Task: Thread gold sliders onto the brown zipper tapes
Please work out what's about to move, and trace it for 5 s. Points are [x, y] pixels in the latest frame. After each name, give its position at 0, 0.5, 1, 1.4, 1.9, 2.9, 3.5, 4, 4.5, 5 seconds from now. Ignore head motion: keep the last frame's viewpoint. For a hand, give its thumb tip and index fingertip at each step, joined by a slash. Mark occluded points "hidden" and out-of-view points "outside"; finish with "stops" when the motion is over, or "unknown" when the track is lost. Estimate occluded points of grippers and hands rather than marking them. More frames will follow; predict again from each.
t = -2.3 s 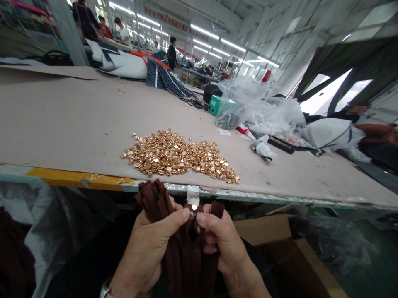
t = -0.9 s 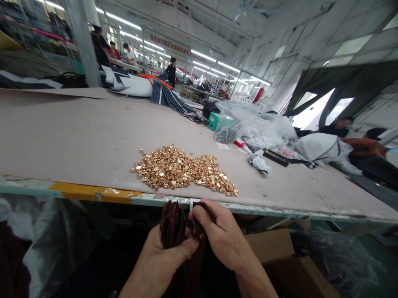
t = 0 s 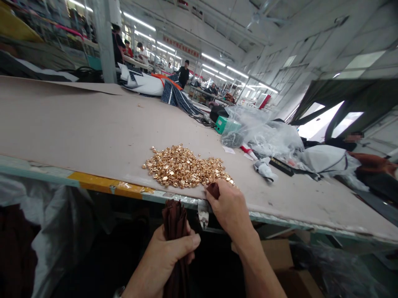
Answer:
large bundle of brown zipper tapes: [175, 233] [180, 237] [185, 245] [190, 245] [192, 246] [191, 245] [187, 245] [180, 244] [181, 242] [179, 230]
small bundle of brown zipper tapes: [213, 192] [218, 237] [231, 240] [238, 242] [240, 258] [232, 264] [233, 259] [226, 251] [229, 253] [230, 237]
brown zipper tape: hidden hidden hidden hidden hidden hidden hidden [197, 281] [202, 281] [205, 274]
left hand: [202, 233]/[192, 234] [203, 240]/[198, 240] [210, 266]/[209, 262] [212, 248]/[215, 265] [218, 258]/[214, 253] [213, 254]/[209, 271] [201, 241]/[205, 256] [206, 244]/[197, 241] [205, 241]/[193, 263] [201, 226]/[196, 243]
right hand: [209, 190]/[212, 194] [202, 231]/[202, 230] [203, 236]/[202, 226] [216, 246]/[222, 248] [213, 253]/[218, 243] [214, 252]/[211, 249] [212, 254]/[214, 257] [206, 247]/[203, 245] [213, 246]/[212, 249] [215, 231]/[209, 245]

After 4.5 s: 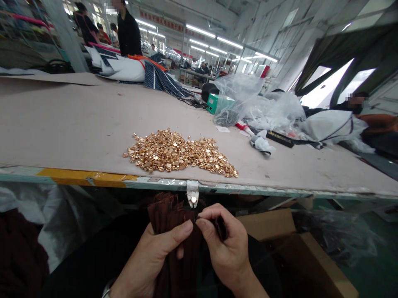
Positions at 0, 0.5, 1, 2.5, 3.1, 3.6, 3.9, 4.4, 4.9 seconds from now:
large bundle of brown zipper tapes: [167, 223] [164, 213] [165, 205] [170, 198] [165, 203] [164, 204] [166, 204] stops
small bundle of brown zipper tapes: [219, 228] [220, 213] [217, 206] [214, 201] [215, 204] [216, 205] [216, 204] [214, 196] [204, 178]
brown zipper tape: [190, 257] [193, 250] [192, 242] [190, 235] [191, 238] [191, 240] [192, 237] [192, 230] [192, 222]
left hand: [192, 220]/[182, 242] [187, 206]/[184, 222] [189, 206]/[188, 217] [197, 200]/[191, 210] [191, 202]/[184, 212] [189, 206]/[180, 217] [192, 203]/[185, 212] [191, 202]/[182, 216] [191, 206]/[186, 208]
right hand: [202, 223]/[201, 226] [203, 209]/[198, 223] [201, 207]/[205, 217] [198, 196]/[202, 209] [196, 202]/[205, 214] [198, 205]/[206, 215] [196, 202]/[205, 213] [196, 194]/[203, 206] [190, 174]/[192, 176]

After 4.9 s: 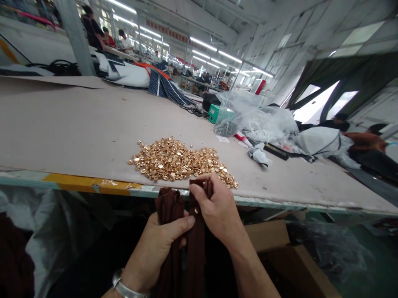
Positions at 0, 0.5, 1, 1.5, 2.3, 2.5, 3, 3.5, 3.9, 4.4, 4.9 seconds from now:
large bundle of brown zipper tapes: [170, 217] [172, 227] [168, 227] [172, 229] [172, 224] [173, 227] [176, 241] [176, 241] [169, 238] [169, 235] [169, 220]
small bundle of brown zipper tapes: [208, 190] [228, 195] [217, 183] [221, 233] [215, 223] [228, 227] [216, 240] [219, 240] [220, 237] [221, 240] [221, 221]
brown zipper tape: hidden hidden hidden hidden hidden hidden hidden hidden [186, 275] [194, 273] [197, 267]
gold zipper slider: hidden hidden hidden [197, 226] [197, 213] stops
left hand: [195, 216]/[189, 219] [198, 231]/[193, 239] [193, 226]/[191, 237] [195, 226]/[196, 240] [196, 221]/[194, 222] [199, 229]/[197, 233] [202, 260]/[202, 254] [204, 263]/[198, 246] [197, 235]/[189, 230] [198, 234]/[193, 232] [193, 219]/[189, 237]
right hand: [195, 184]/[196, 186] [211, 192]/[213, 197] [214, 180]/[216, 183] [200, 231]/[196, 233] [203, 214]/[198, 209] [206, 220]/[202, 214] [191, 247]/[193, 239] [194, 246]/[204, 249] [199, 237]/[198, 239] [200, 239]/[200, 239] [207, 219]/[206, 236]

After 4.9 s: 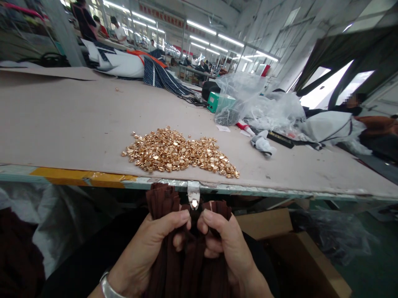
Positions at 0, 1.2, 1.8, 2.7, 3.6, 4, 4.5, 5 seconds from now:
large bundle of brown zipper tapes: [164, 212] [168, 206] [168, 203] [165, 209] [168, 220] [169, 218] [170, 218] [157, 218]
small bundle of brown zipper tapes: [220, 212] [216, 204] [214, 202] [207, 188] [237, 196] [227, 175] [225, 176] [210, 235]
brown zipper tape: [194, 258] [193, 248] [193, 244] [194, 234] hidden hidden hidden hidden
left hand: [190, 211]/[186, 228] [194, 209]/[193, 222] [196, 205]/[193, 215] [192, 205]/[186, 214] [195, 222]/[189, 230] [195, 220]/[190, 229] [194, 220]/[189, 227] [183, 214]/[187, 214]
right hand: [205, 210]/[205, 227] [201, 209]/[204, 221] [199, 207]/[201, 220] [197, 182]/[202, 191] [213, 196]/[223, 204] [222, 173]/[224, 175] [221, 175]/[223, 177] [194, 227]/[184, 225]

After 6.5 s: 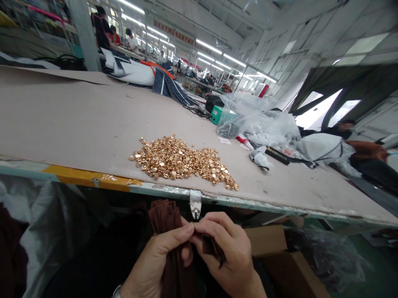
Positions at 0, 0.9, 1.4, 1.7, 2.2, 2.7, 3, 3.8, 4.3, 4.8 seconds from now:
large bundle of brown zipper tapes: [167, 227] [166, 233] [173, 242] [164, 231] [167, 231] [168, 228] [169, 218] [174, 209] [176, 206] [172, 211]
small bundle of brown zipper tapes: [213, 247] [214, 215] [215, 236] [228, 229] [215, 249] [220, 237] [223, 219] [215, 211] stops
brown zipper tape: hidden hidden hidden [188, 264] [186, 275] [192, 271] [196, 266] [195, 253] [194, 250] [192, 247]
gold zipper slider: [194, 228] [194, 208] [197, 209] stops
left hand: [192, 226]/[190, 236] [191, 237]/[190, 234] [200, 266]/[201, 250] [196, 232]/[187, 236] [195, 229]/[185, 244] [193, 227]/[186, 239] [194, 218]/[191, 236] [199, 215]/[198, 229] [201, 213]/[196, 226] [196, 209]/[187, 226]
right hand: [199, 239]/[194, 230] [196, 213]/[195, 211] [186, 252]/[196, 245] [205, 235]/[210, 236] [198, 245]/[195, 247] [196, 237]/[201, 242] [208, 218]/[206, 234] [200, 217]/[202, 231] [202, 209]/[205, 220] [205, 204]/[204, 218]

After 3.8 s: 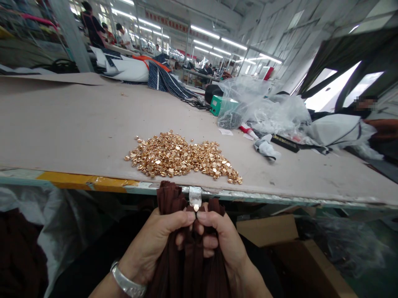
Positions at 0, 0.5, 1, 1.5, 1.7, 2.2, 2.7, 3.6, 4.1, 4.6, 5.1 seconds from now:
large bundle of brown zipper tapes: [170, 209] [173, 205] [169, 211] [170, 212] [172, 215] [172, 225] [170, 227] [168, 228] [168, 224] [165, 223] [172, 223]
small bundle of brown zipper tapes: [215, 209] [217, 208] [217, 210] [213, 202] [204, 194] [206, 188] [238, 188] [219, 252] [218, 239] [226, 221] [221, 231]
brown zipper tape: [194, 253] [194, 251] [192, 247] [193, 240] [196, 240] [194, 243] hidden hidden hidden hidden hidden
gold zipper slider: hidden hidden hidden hidden hidden hidden hidden [193, 228] [193, 216] [193, 212] [196, 217]
left hand: [197, 213]/[197, 228] [199, 211]/[195, 225] [194, 207]/[186, 225] [194, 207]/[187, 218] [195, 210]/[189, 228] [196, 228]/[186, 241] [196, 229]/[191, 238] [192, 223]/[190, 241] [193, 219]/[190, 221] [185, 211]/[189, 215] [194, 218]/[194, 224]
right hand: [199, 215]/[202, 229] [200, 207]/[205, 218] [204, 201]/[205, 216] [197, 198]/[202, 210] [197, 194]/[202, 204] [189, 185]/[190, 192] [221, 184]/[221, 189] [203, 240]/[193, 240] [202, 229]/[191, 226] [205, 216]/[201, 211] [200, 225]/[195, 217]

